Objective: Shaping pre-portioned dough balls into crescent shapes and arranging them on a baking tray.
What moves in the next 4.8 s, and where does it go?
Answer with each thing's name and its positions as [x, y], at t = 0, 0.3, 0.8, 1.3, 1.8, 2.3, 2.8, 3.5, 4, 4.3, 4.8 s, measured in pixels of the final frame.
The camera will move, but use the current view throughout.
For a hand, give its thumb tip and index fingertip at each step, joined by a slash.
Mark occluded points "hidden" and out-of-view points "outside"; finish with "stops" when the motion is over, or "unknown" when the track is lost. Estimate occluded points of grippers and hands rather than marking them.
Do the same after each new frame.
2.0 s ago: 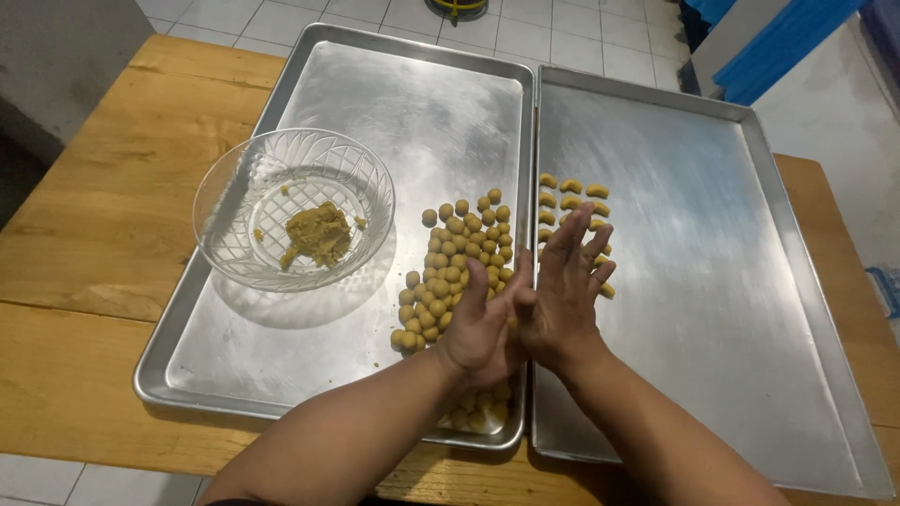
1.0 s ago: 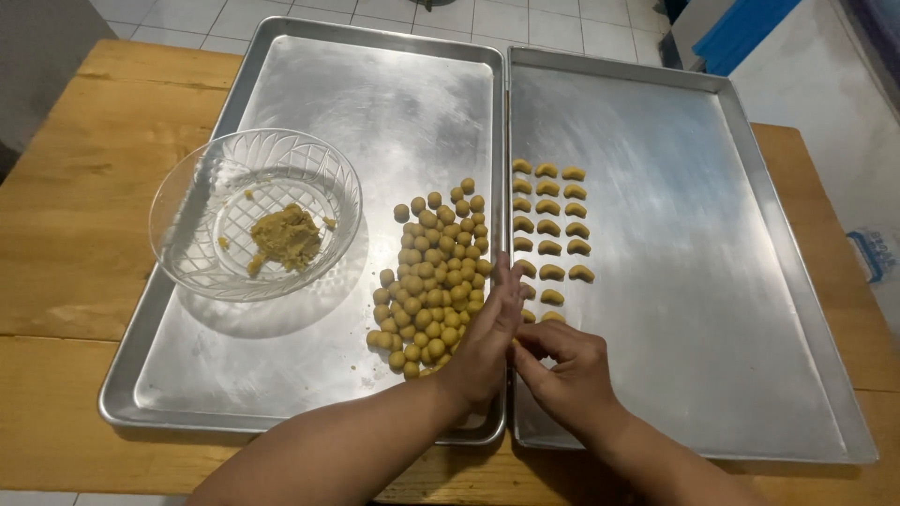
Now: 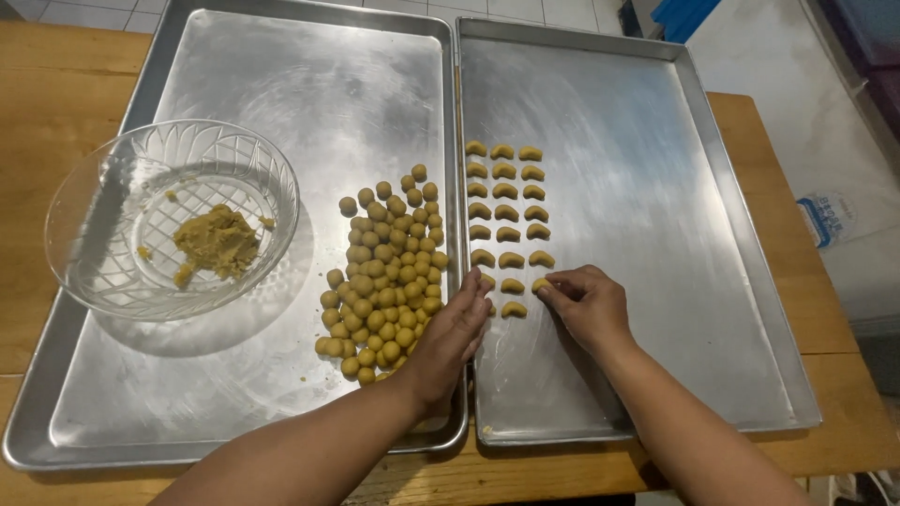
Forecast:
left hand: [480, 298]/[474, 274] [471, 291]/[471, 264] [435, 262]/[438, 233] [325, 202]/[334, 188] [335, 201]/[348, 190] [362, 222]/[455, 222] [373, 256]/[478, 237] [327, 339]/[406, 246] [388, 260]/[486, 245] [382, 253]/[482, 246] [373, 277]/[474, 231]
right hand: [541, 289]/[547, 278] [542, 292]/[548, 278] [535, 296]/[543, 271] [434, 293]/[424, 272] [401, 276]/[397, 266] [458, 258]/[428, 239] [439, 317]/[474, 200] [394, 463]/[386, 335] [409, 414]/[439, 277] [402, 412]/[436, 275] [408, 403]/[439, 269]

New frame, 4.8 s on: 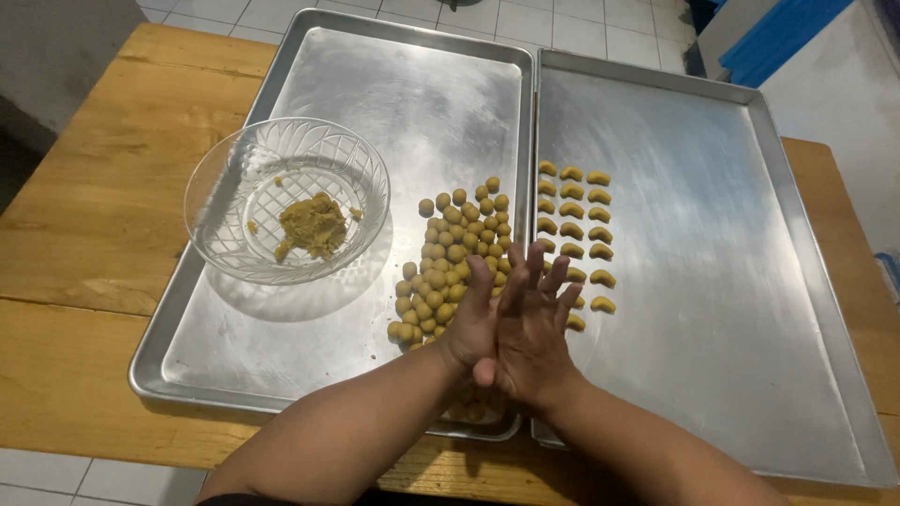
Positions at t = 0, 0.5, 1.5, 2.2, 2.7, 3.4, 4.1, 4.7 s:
yellow dough piece: hidden [508, 316] hidden [601, 327] stops
left hand: [466, 264]/[556, 236] [444, 246]/[536, 239] [547, 312]/[544, 280] [584, 361]/[571, 320] [580, 358]/[585, 340] [536, 287]/[546, 277] [386, 207]/[398, 198] [477, 251]/[508, 253]
right hand: [475, 387]/[519, 267] [559, 297]/[573, 211] [536, 365]/[532, 350] [603, 333]/[608, 317] [607, 335]/[609, 318] [593, 339]/[605, 313] [482, 312]/[484, 277] [495, 313]/[502, 272]

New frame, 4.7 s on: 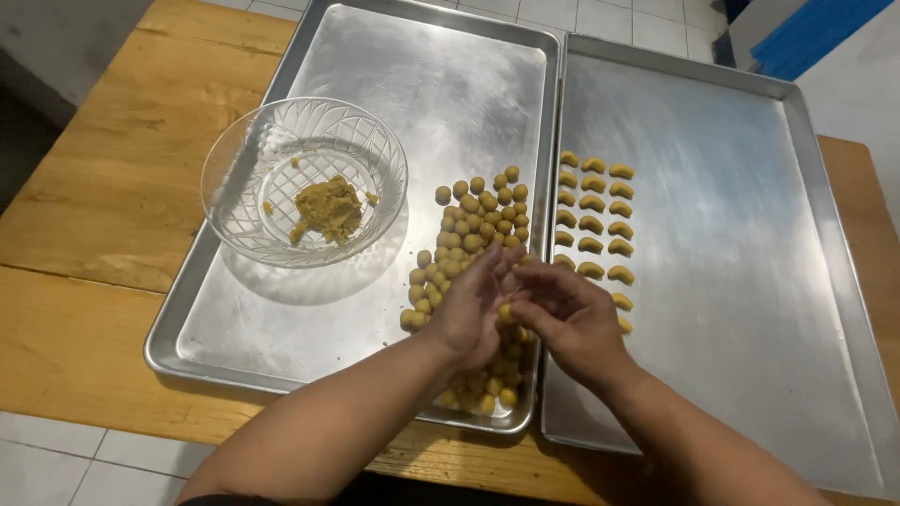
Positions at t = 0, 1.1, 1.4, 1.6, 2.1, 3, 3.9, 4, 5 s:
left hand: [493, 242]/[524, 245] [500, 265]/[611, 281] [508, 425]/[561, 294] [503, 266]/[598, 267] [506, 261]/[603, 254] [497, 269]/[575, 275] [507, 258]/[601, 253] [517, 255]/[602, 256] [506, 280]/[593, 267]
right hand: [509, 306]/[518, 265] [498, 361]/[567, 275] [535, 404]/[580, 284] [512, 374]/[582, 292] [534, 410]/[569, 285] [514, 425]/[541, 305] [516, 399]/[565, 272] [501, 440]/[543, 310] [521, 363]/[570, 252]

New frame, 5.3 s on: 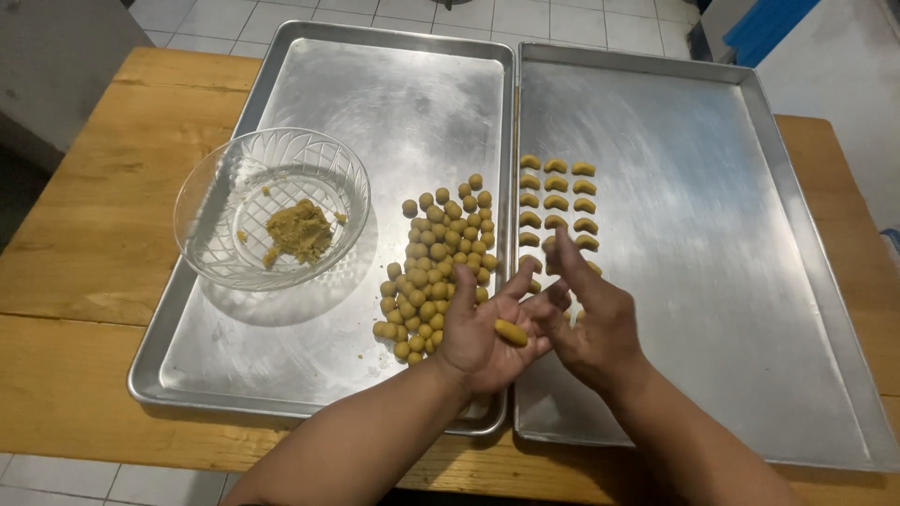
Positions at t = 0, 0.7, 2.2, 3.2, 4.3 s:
yellow dough piece: [510, 332] hidden [609, 176] stops
yellow dough piece: hidden hidden hidden [490, 263] [460, 319]
left hand: [446, 267]/[531, 257] [608, 269]/[605, 265] [590, 290]/[588, 276] [406, 231]/[414, 216] [404, 241]/[491, 248]
right hand: [532, 313]/[562, 231] [585, 339]/[587, 346] [606, 187]/[615, 163] [505, 276]/[500, 267] [458, 300]/[448, 214]

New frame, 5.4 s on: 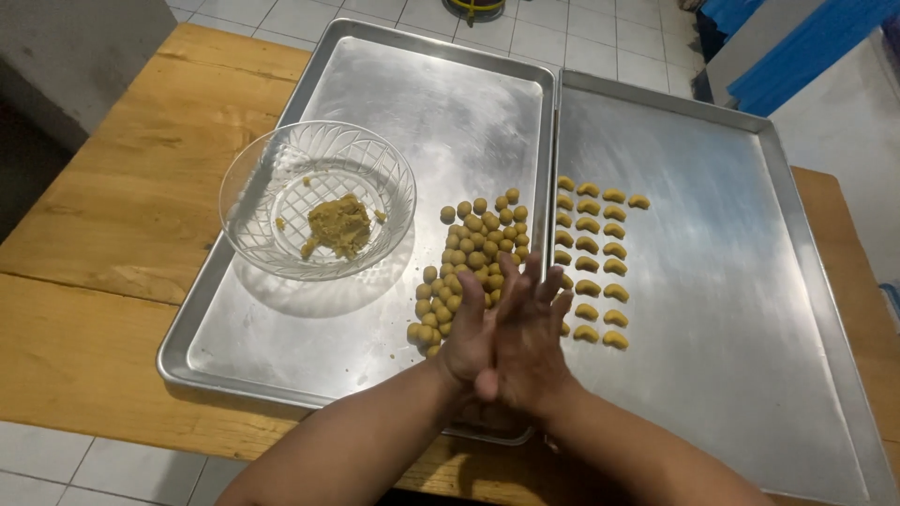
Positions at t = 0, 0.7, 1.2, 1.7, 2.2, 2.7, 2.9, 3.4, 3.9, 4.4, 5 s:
yellow dough piece: hidden hidden hidden hidden [568, 293] [611, 308] [621, 310] [652, 247] [641, 219] stops
left hand: [453, 263]/[543, 267] [464, 283]/[544, 246] [455, 264]/[536, 235] [489, 240]/[584, 242] [500, 222]/[579, 234] [614, 233]/[605, 228] [614, 257]/[602, 255] [596, 285]/[565, 261] [598, 297]/[566, 265] [596, 295]/[564, 264] [593, 289]/[567, 267]
right hand: [472, 397]/[512, 278] [512, 337]/[560, 239] [510, 320]/[556, 229] [530, 315]/[574, 223] [562, 305]/[583, 263] [587, 322]/[590, 300] [597, 316]/[593, 313] [642, 253]/[640, 249] [632, 222]/[639, 220] [638, 230]/[646, 220] [641, 231]/[652, 221]

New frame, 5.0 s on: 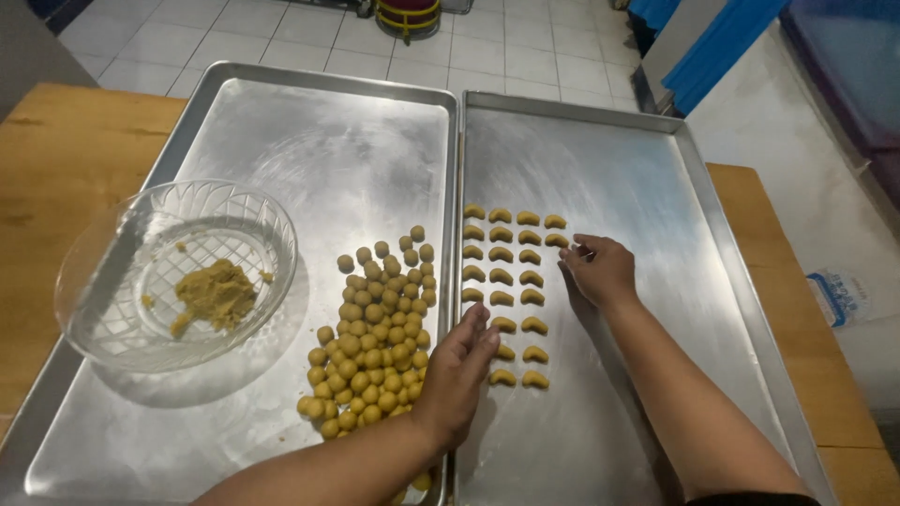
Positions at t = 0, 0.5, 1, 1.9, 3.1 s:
left hand: [494, 335]/[478, 306] [336, 288]/[348, 266] [338, 289]/[350, 271] [355, 296]/[423, 303] [325, 356]/[421, 299]
right hand: [562, 253]/[574, 240] [479, 300]/[472, 275] [434, 253]/[435, 224] [352, 418]/[351, 297] [404, 378]/[459, 275]

